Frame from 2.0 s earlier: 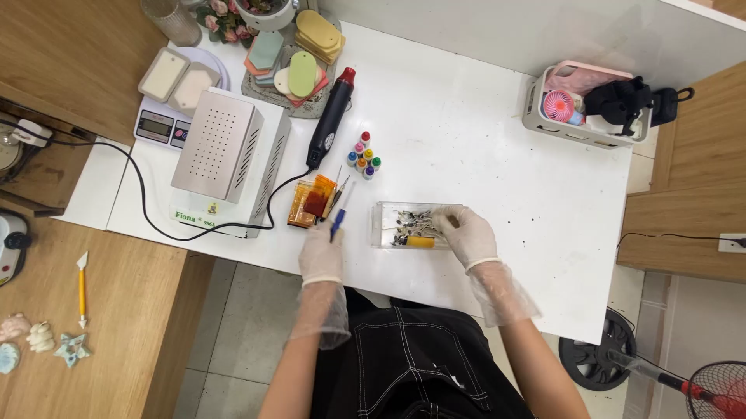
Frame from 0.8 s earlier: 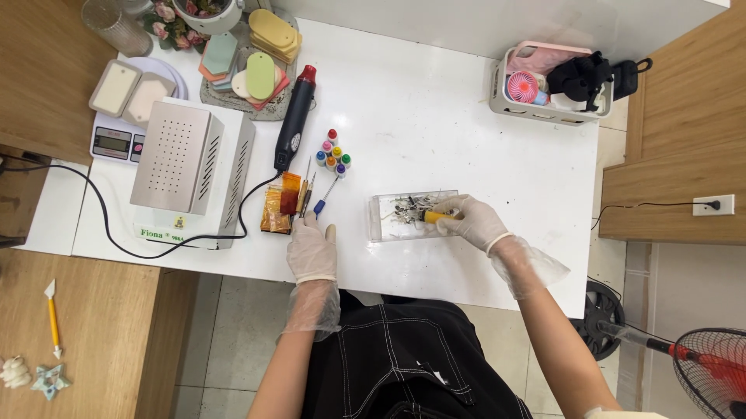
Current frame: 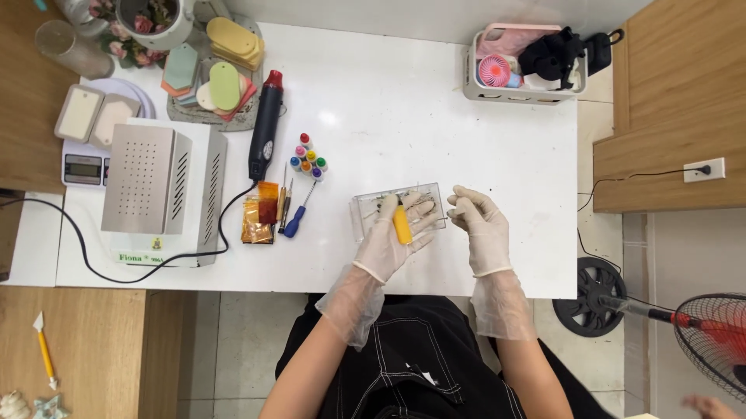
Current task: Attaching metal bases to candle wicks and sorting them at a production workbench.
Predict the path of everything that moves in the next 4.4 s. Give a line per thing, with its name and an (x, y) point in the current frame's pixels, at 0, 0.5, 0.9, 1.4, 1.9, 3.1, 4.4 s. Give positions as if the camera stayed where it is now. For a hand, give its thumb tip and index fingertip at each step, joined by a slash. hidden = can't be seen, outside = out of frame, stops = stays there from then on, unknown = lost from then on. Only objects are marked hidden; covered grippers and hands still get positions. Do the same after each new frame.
yellow lighter: (401, 223) (404, 227) (403, 225) (396, 225) (308, 255) (277, 268) (277, 268)
left hand: (389, 193)/(421, 194) (395, 202)/(411, 214) (389, 203)/(410, 203) (384, 200)/(414, 200) (313, 257)/(292, 231) (326, 269)/(303, 244) (388, 252)/(373, 224)
right hand: (460, 202)/(456, 194) (413, 229)/(407, 202) (416, 229)/(415, 202) (407, 245)/(411, 208) (424, 252)/(417, 246) (407, 204)/(412, 201) (448, 198)/(446, 202)

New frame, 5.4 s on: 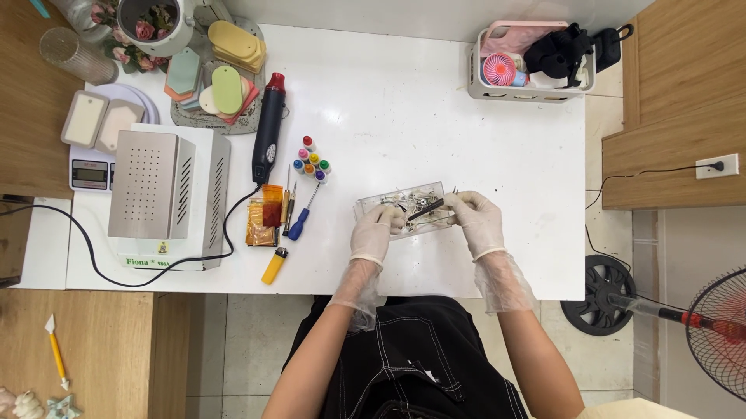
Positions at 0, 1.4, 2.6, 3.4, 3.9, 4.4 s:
metal tweezers: (428, 208) (422, 235) (294, 261) (285, 266) stops
left hand: (392, 210)/(402, 213) (416, 247)/(423, 270) (289, 284)/(284, 292) (332, 284)/(304, 331) (493, 307)/(440, 266) (399, 245)/(380, 238)
right hand: (445, 198)/(447, 200) (432, 217)/(429, 215) (401, 213)/(419, 200) (424, 202)/(425, 199) (458, 186)/(448, 185) (429, 211)/(424, 211)

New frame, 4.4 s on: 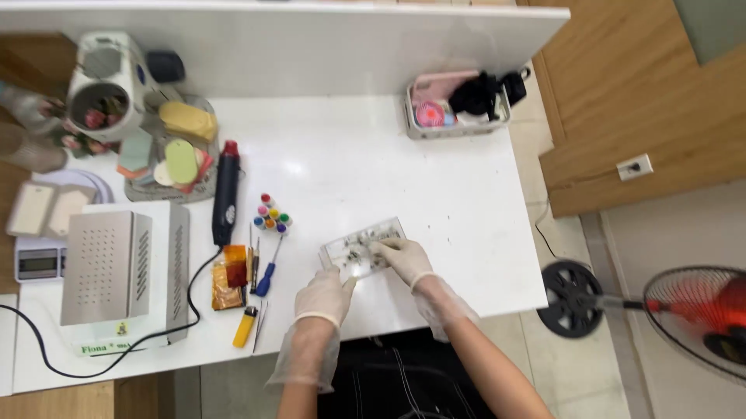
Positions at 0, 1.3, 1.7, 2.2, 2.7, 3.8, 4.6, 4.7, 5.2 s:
long metal hex key: hidden hidden hidden hidden hidden (322, 290) (392, 276) (395, 278) (445, 296)
left hand: (355, 283)/(338, 278) (339, 303)/(331, 293) (340, 306)/(332, 296) (343, 308)/(334, 297) (349, 270)/(365, 281) (328, 260)/(337, 259) (372, 230)/(378, 232) (373, 231)/(377, 234) (428, 253)/(428, 250)
right hand: (379, 247)/(377, 247) (389, 254)/(397, 249) (406, 240)/(407, 242) (393, 249)/(397, 239) (373, 277)/(366, 265) (331, 308)/(344, 298) (389, 292)/(392, 306) (392, 292)/(392, 307) (438, 311)/(435, 328)

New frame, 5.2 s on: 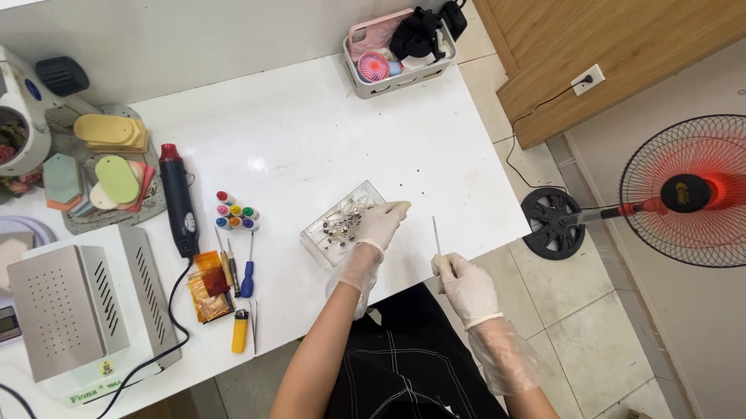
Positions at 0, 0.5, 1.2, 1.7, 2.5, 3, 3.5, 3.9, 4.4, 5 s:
long metal hex key: (438, 242) (395, 245) (252, 281) (241, 308) stops
left hand: (407, 206)/(407, 204) (333, 204)/(347, 200) (223, 355)/(236, 338) (252, 332)/(263, 320) (296, 301)/(304, 290) (307, 290)/(314, 282) (328, 268)/(333, 264) (334, 266)/(340, 263) (331, 270)/(337, 267) (328, 291)/(333, 283)
right hand: (435, 259)/(436, 276) (400, 268)/(396, 276) (260, 296)/(268, 303) (255, 293)/(272, 296) (351, 221)/(348, 206) (356, 222)/(352, 210) (352, 218)/(348, 212) (356, 212)/(343, 208) (358, 222)/(360, 216) (357, 184)/(356, 186)

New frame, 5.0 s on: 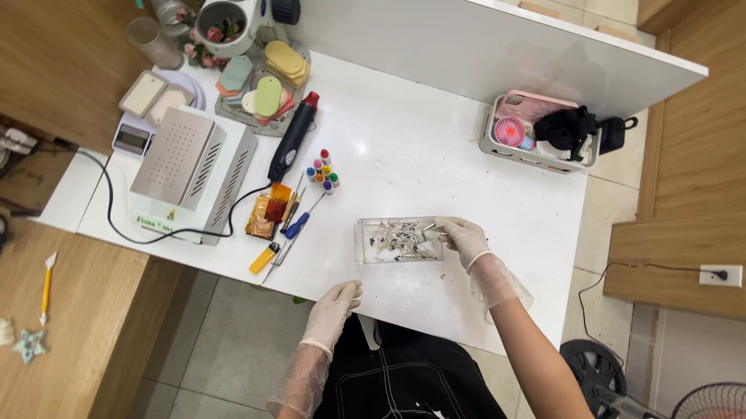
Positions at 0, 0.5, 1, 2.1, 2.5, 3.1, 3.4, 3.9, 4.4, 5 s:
short metal hex key: (429, 228) (364, 280) (283, 286) (261, 273) stops
thin white candle wick: hidden hidden hidden hidden hidden (383, 281) (387, 279) (405, 272) (403, 270) (395, 271)
left hand: (352, 286)/(360, 283) (341, 315)/(351, 309) (316, 315)/(328, 308) unknown
right hand: (436, 222)/(435, 224) (380, 249)/(380, 253) (311, 256)/(313, 259) (368, 232)/(370, 228) (408, 232)/(405, 226) (384, 300)/(384, 292) (389, 300)/(390, 292) (418, 289)/(418, 282) (429, 280)/(426, 272) (407, 288)/(404, 278)

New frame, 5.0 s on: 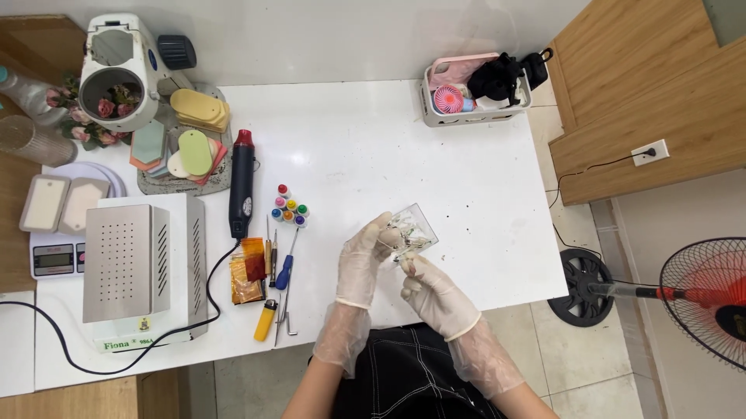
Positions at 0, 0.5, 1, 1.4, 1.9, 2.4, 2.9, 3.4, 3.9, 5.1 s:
thin white candle wick: (399, 257) (376, 279) (366, 266) (356, 257) (363, 235) hidden hidden hidden hidden hidden
thin white candle wick: hidden hidden hidden hidden hidden (413, 241) (402, 252) (399, 258) (397, 262) hidden
left hand: (374, 230)/(387, 218) (354, 234)/(378, 238) (343, 260)/(355, 261) (353, 264)/(366, 262) (365, 254)/(365, 237) (367, 254)/(381, 254) (389, 275)/(396, 252) (405, 280)/(418, 270) (402, 286)/(413, 290) (389, 318)/(396, 313)
right hand: (416, 267)/(409, 259) (384, 293)/(385, 285) (377, 270)/(375, 259) (383, 236)/(389, 235) (408, 235)/(413, 236) (422, 227)/(423, 231) (406, 238)/(404, 242) (400, 247)/(397, 253) (397, 244)/(395, 246) (383, 226)/(385, 226)

